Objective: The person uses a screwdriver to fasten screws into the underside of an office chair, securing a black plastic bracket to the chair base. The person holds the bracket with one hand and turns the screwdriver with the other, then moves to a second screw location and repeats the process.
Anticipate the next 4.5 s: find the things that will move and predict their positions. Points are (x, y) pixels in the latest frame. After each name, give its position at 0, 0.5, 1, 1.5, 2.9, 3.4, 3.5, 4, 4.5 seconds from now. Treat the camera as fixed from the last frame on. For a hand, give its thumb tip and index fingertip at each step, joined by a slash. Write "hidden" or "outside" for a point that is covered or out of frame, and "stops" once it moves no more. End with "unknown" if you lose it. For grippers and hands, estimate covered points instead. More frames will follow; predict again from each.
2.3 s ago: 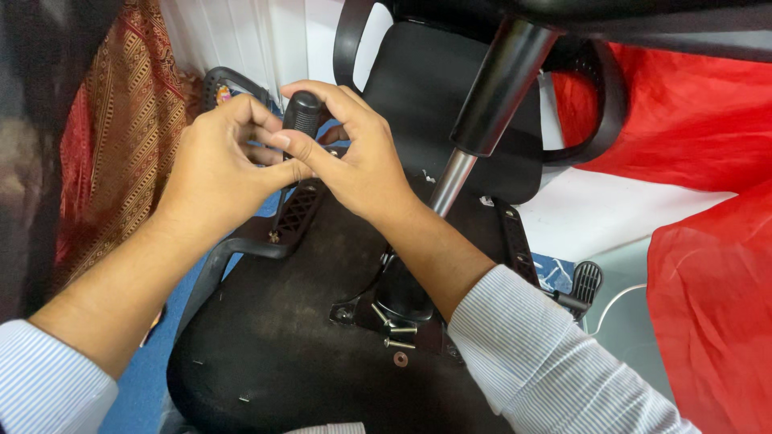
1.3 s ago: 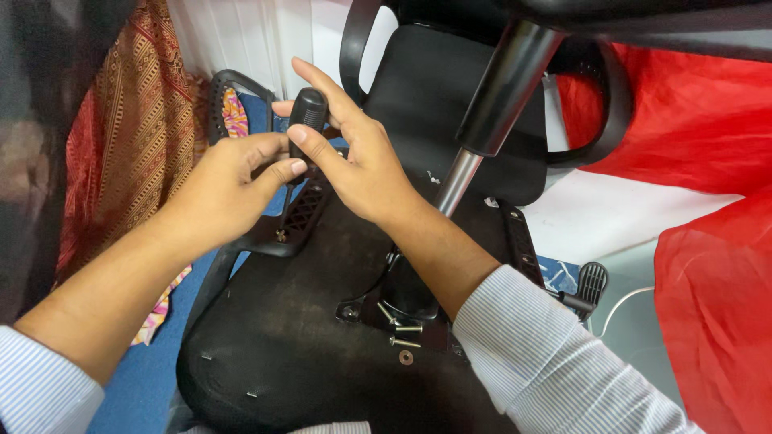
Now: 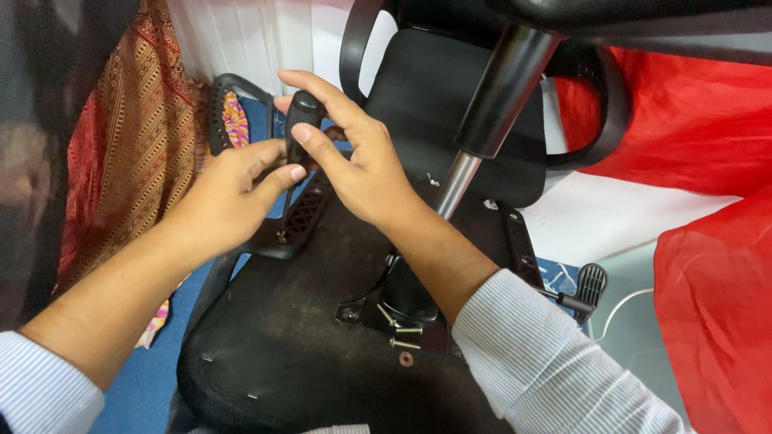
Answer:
left hand: (303, 174)/(307, 165) (309, 177)/(273, 168) (307, 182)/(277, 170) (291, 170)/(294, 159) (293, 173)/(294, 161) (288, 164)/(298, 154) (292, 166)/(302, 156) (298, 170)/(305, 160) (309, 189)/(283, 171)
right hand: (296, 131)/(289, 78) (293, 133)/(285, 85) (280, 150)/(284, 85) (285, 141)/(280, 85) (284, 139)/(283, 83) (292, 131)/(283, 66) (298, 134)/(285, 73) (293, 130)/(291, 65) (289, 135)/(289, 77)

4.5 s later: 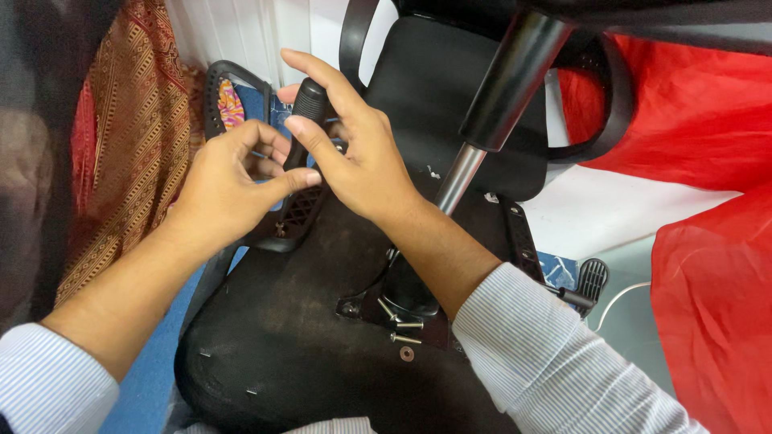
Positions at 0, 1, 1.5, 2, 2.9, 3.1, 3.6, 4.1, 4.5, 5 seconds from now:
left hand: (311, 180)/(286, 161) (309, 172)/(294, 165) (288, 165)/(304, 152) (304, 180)/(280, 161) (288, 234)/(282, 220) (291, 234)/(283, 222) (296, 231)/(274, 225) (301, 234)/(272, 226) (282, 234)/(284, 219) (295, 227)/(276, 226)
right hand: (292, 124)/(293, 63) (297, 121)/(295, 54) (300, 115)/(293, 65) (287, 130)/(286, 76) (296, 119)/(288, 68) (296, 118)/(283, 69) (292, 115)/(289, 63) (293, 124)/(291, 66) (298, 118)/(293, 57) (293, 117)/(307, 50)

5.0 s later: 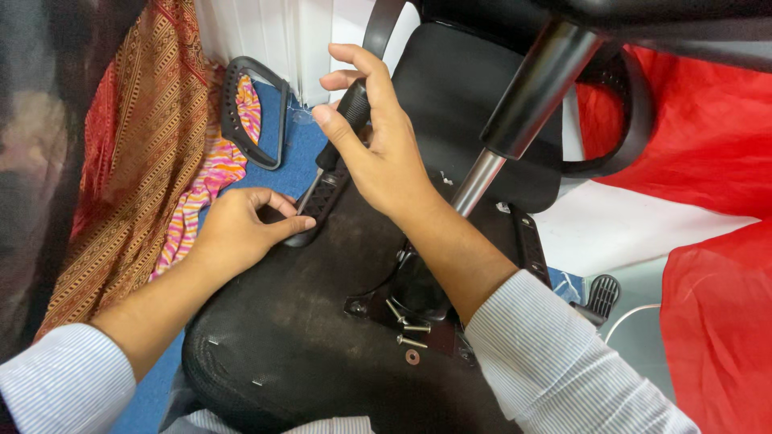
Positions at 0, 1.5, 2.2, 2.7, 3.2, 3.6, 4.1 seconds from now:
black-handled screwdriver: (333, 147) (551, 225) (496, 206) (382, 129) (356, 118) stops
silver screw: (297, 216) (417, 355) (422, 346) stops
left hand: (310, 225)/(290, 223) (419, 376)/(425, 358) (415, 372)/(427, 355) (331, 204)/(300, 157) (336, 200)/(319, 181) (334, 201)/(317, 178) (334, 200)/(314, 177)
right hand: (319, 117)/(338, 52) (603, 206)/(674, 183) (522, 185)/(586, 153) (375, 94)/(393, 71) (340, 91)/(358, 74) stops

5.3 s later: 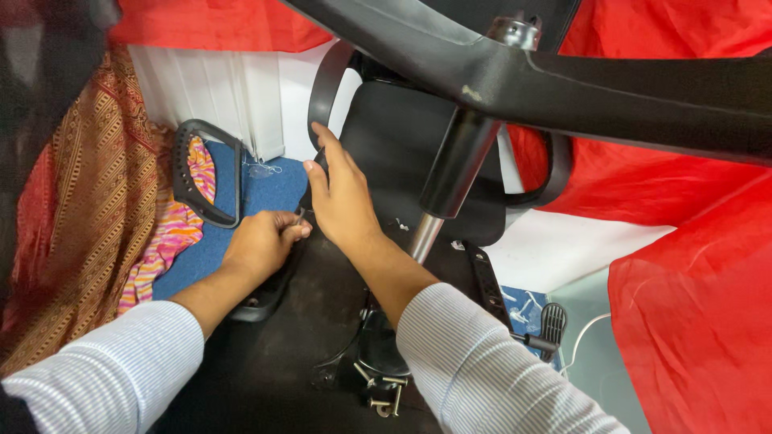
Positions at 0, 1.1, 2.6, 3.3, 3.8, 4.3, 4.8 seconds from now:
left hand: (305, 229)/(304, 224) (302, 224)/(307, 222) (308, 217)/(303, 221) (307, 219)/(302, 219) (306, 221)/(303, 217) (307, 214)/(302, 222) (307, 210)/(296, 219)
right hand: (305, 159)/(316, 120) (292, 168)/(289, 133) (291, 174)/(296, 146) (303, 162)/(298, 129) (302, 163)/(298, 131) (296, 169)/(295, 136) (292, 168)/(289, 138)

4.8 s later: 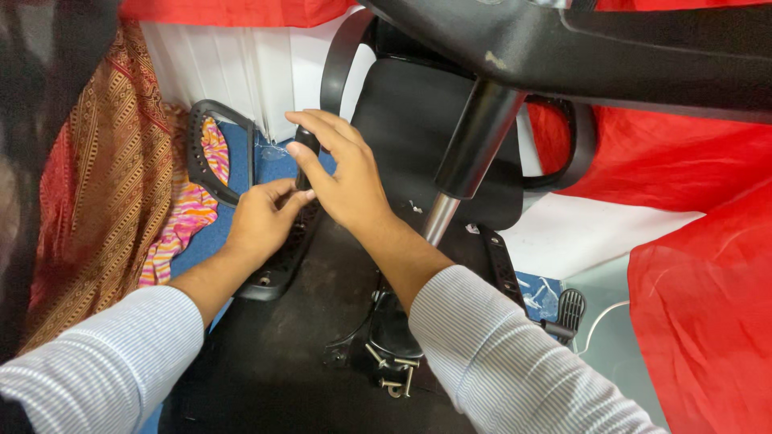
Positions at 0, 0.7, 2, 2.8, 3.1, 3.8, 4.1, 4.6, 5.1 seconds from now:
left hand: (313, 193)/(302, 202) (302, 182)/(299, 172) (309, 184)/(303, 174) (302, 182)/(299, 173) (310, 190)/(291, 178) (303, 183)/(296, 168) stops

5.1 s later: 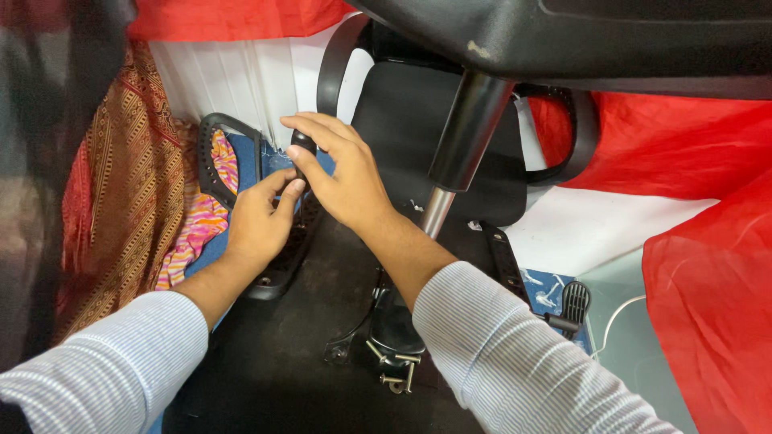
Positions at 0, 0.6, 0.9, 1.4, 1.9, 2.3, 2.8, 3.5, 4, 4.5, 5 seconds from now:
left hand: (301, 185)/(295, 173) (300, 180)/(299, 175) (309, 190)/(291, 182) (305, 190)/(288, 187) (308, 191)/(290, 185) (307, 187)/(291, 180) (311, 194)/(286, 188) (307, 192)/(288, 181) (302, 180)/(291, 169) (310, 197)/(286, 187) (312, 194)/(292, 187)
right hand: (294, 149)/(286, 117) (293, 155)/(293, 124) (297, 150)/(282, 119) (291, 153)/(273, 124) (293, 153)/(280, 120) (298, 152)/(288, 118) (294, 156)/(285, 116) (277, 169)/(275, 125) (294, 155)/(278, 121) (282, 156)/(273, 120) (285, 162)/(288, 122)

